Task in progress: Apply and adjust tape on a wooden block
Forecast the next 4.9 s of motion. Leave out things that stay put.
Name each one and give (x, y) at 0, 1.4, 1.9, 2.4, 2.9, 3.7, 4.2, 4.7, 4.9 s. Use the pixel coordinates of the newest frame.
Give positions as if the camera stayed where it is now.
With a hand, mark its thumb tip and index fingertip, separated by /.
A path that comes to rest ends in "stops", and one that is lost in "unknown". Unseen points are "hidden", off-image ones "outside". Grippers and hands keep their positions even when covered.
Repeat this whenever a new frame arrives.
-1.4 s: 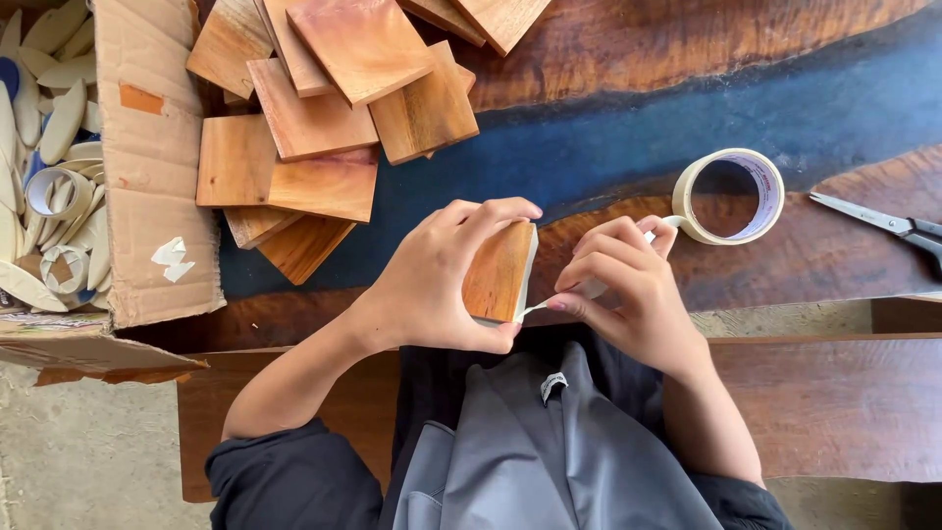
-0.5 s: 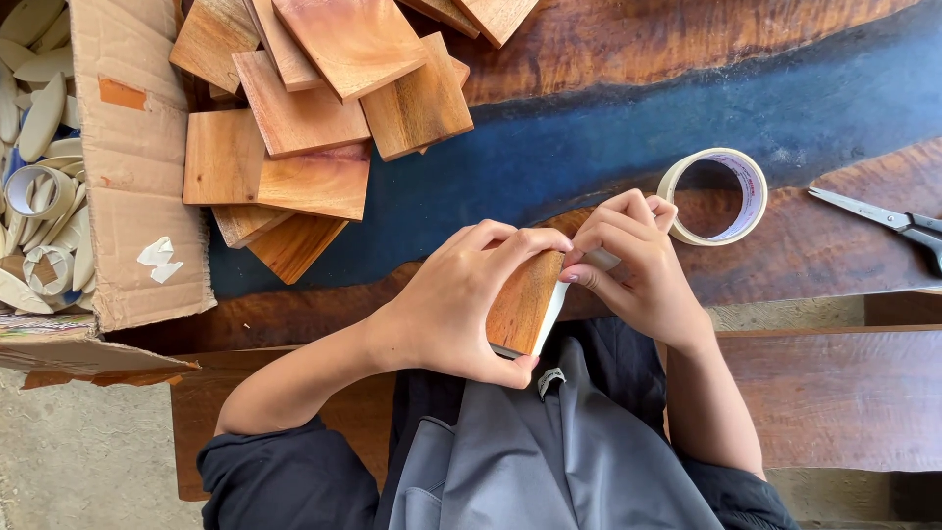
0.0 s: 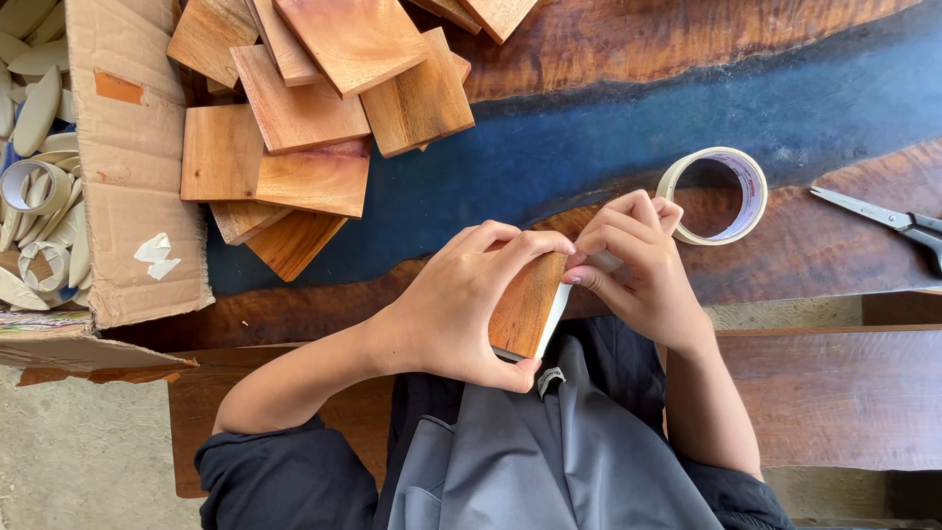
square wooden block with taped edges: (528, 308) (529, 313) (523, 307) (531, 316) (531, 317) (528, 326) (521, 327) stops
left hand: (538, 367)/(565, 257) (535, 376)/(569, 266) (529, 370)/(560, 261) (535, 380)/(570, 271) (538, 381)/(571, 271) (534, 382)/(585, 298) (534, 378)/(587, 309) (530, 394)/(585, 312) (533, 393)/(585, 311)
right hand: (564, 269)/(574, 273) (575, 249)/(587, 260) (584, 250)/(601, 256) (579, 254)/(592, 259) (578, 253)/(590, 260) (589, 250)/(580, 218) (607, 291)/(553, 299) (609, 307)/(557, 311) (608, 304)/(560, 314)

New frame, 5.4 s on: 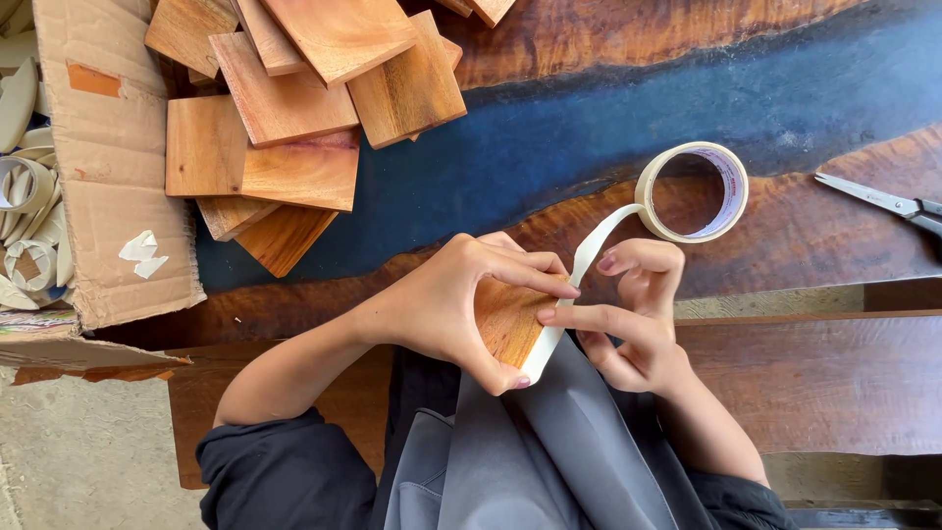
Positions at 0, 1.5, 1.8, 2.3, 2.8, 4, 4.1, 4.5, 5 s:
square wooden block with taped edges: (517, 324) (525, 325) (523, 325) (518, 331) (520, 334) (523, 319) (522, 318) (518, 306) (541, 333)
left hand: (525, 381)/(580, 306) (531, 397)/(584, 256) (534, 393)/(582, 257) (528, 400)/(578, 268) (523, 402)/(579, 270) (494, 250)/(541, 251) (496, 254)/(540, 255) (479, 232)/(547, 239) (525, 252)/(571, 268)
right hand: (588, 310)/(550, 315) (593, 319)/(554, 338) (596, 304)/(560, 309) (605, 286)/(565, 297) (624, 291)/(600, 273) (541, 261)/(523, 268) (535, 268)/(522, 265) (571, 259)/(556, 246) (544, 265)/(516, 259)

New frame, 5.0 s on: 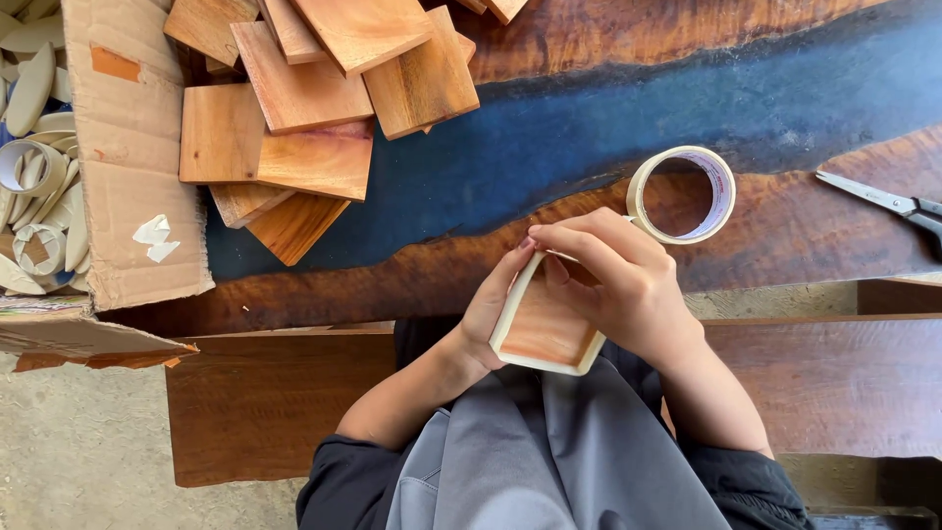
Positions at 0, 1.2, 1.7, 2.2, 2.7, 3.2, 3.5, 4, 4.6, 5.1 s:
square wooden block with taped edges: (549, 315) (539, 241) (514, 276) (501, 255) (517, 275) (523, 274) (531, 278) (470, 269) (466, 339) (487, 352)
black-handled scissors: (904, 205) (904, 205) (904, 205) (904, 205) (904, 205) (904, 205) (904, 205) (916, 195) (872, 219) (598, 366)
left hand: (533, 239)/(577, 255) (482, 200)/(526, 174) (449, 212)/(523, 201) (438, 194)/(513, 185) (444, 228)/(514, 204) (453, 241)/(513, 208) (461, 251)/(517, 215) (443, 195)/(496, 210) (480, 319)/(532, 244) (499, 356)/(557, 270)
right hand: (554, 245)/(528, 238) (539, 288)/(563, 311) (600, 230)/(601, 231) (618, 239)/(618, 238) (570, 227)/(584, 238) (560, 221)/(575, 216) (576, 211)/(585, 216) outside (893, 267)/(864, 243) (617, 443)/(603, 406)

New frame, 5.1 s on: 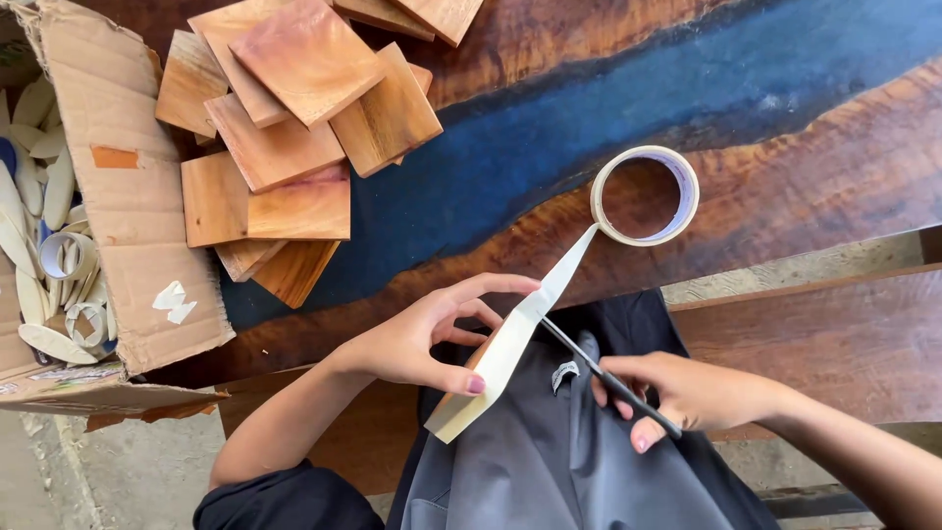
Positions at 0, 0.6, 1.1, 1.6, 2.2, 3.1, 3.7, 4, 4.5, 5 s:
square wooden block with taped edges: (474, 383) (483, 378) (484, 377) (488, 381) (489, 380) (411, 348) (416, 386) (394, 383) (484, 236) (502, 186)
roll of masking tape: (645, 196) (645, 196) (645, 196) (645, 196) (645, 196) (645, 196) (645, 196) (645, 196) (629, 182) (594, 31)
black-handled scissors: (603, 374) (599, 365) (597, 361) (602, 358) (600, 365) (890, 68) stops
left hand: (484, 386)/(535, 292) (488, 394)/(529, 281) (491, 391)/(527, 288) (497, 398)/(539, 298) (494, 403)/(535, 286) (377, 364)/(419, 267) (383, 459)/(399, 324) (352, 470)/(358, 328) (506, 310)/(494, 199) (524, 115)/(460, 8)
right hand: (624, 455)/(613, 414) (607, 440)/(616, 400) (602, 436)/(610, 393) (600, 421)/(638, 379) (595, 433)/(595, 397) (746, 188)/(746, 139) outside outside (639, 135)/(633, 130) outside

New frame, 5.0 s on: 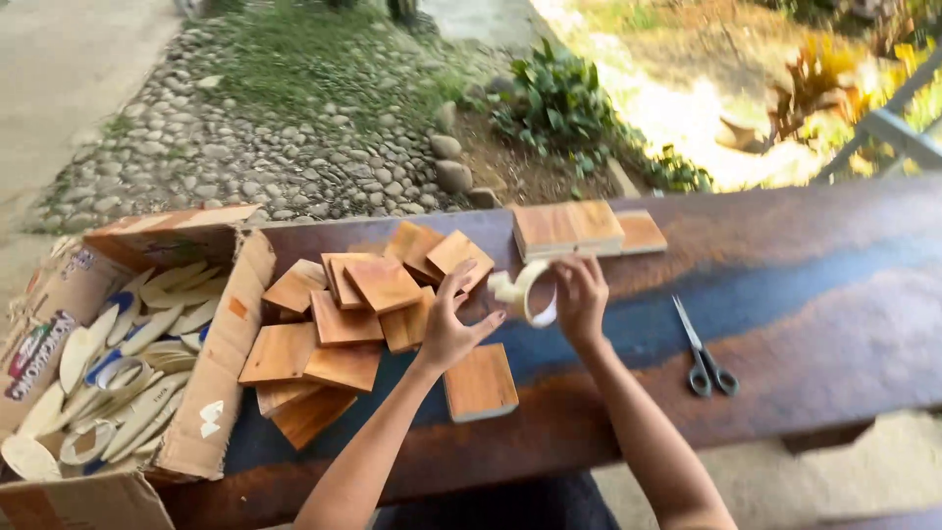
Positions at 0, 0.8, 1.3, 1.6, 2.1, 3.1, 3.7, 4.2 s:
square wooden block with taped edges: (480, 383) (480, 383) (480, 383) (480, 383) (480, 383) (480, 383) (490, 374) (514, 248)
roll of masking tape: (540, 293) (526, 300) (540, 296) (549, 292) (595, 275) (637, 280) stops
left hand: (506, 318)/(479, 269) (490, 315)/(480, 287) (486, 309)/(484, 312) (490, 313)/(486, 321) (524, 327)/(518, 338) (484, 280)/(487, 292) (510, 404)/(503, 314) (525, 301)/(483, 186)
right hand: (556, 264)/(552, 262) (540, 276)/(537, 271) (556, 280)/(562, 272) (565, 275)/(558, 262) (609, 262)/(608, 271) (659, 288)/(666, 279) (644, 302)/(637, 289) (561, 223)/(549, 184)

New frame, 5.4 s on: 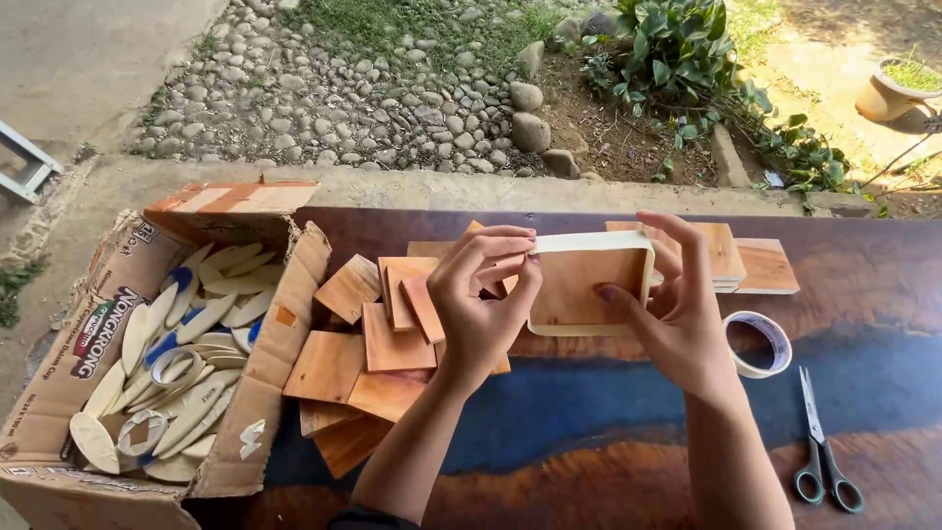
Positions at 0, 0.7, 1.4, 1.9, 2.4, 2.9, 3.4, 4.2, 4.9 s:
square wooden block with taped edges: (589, 284) (575, 289) (597, 227) (604, 227) (606, 238) (613, 234) (624, 239) (656, 225) (646, 227)
left hand: (529, 255)/(532, 246) (528, 270)/(527, 259) (546, 267)/(521, 180) (569, 297)/(515, 171) (588, 294)/(516, 174) (578, 276)/(519, 177) (600, 296)/(530, 195) (574, 278)/(550, 268) (576, 280)/(569, 280)
right hand: (604, 291)/(640, 222) (595, 293)/(630, 227) (657, 299)/(663, 215) (647, 289)/(676, 200) (615, 296)/(665, 207) (639, 275)/(653, 223) (618, 285)/(658, 235) (665, 275)/(683, 237) (666, 277)/(683, 245)

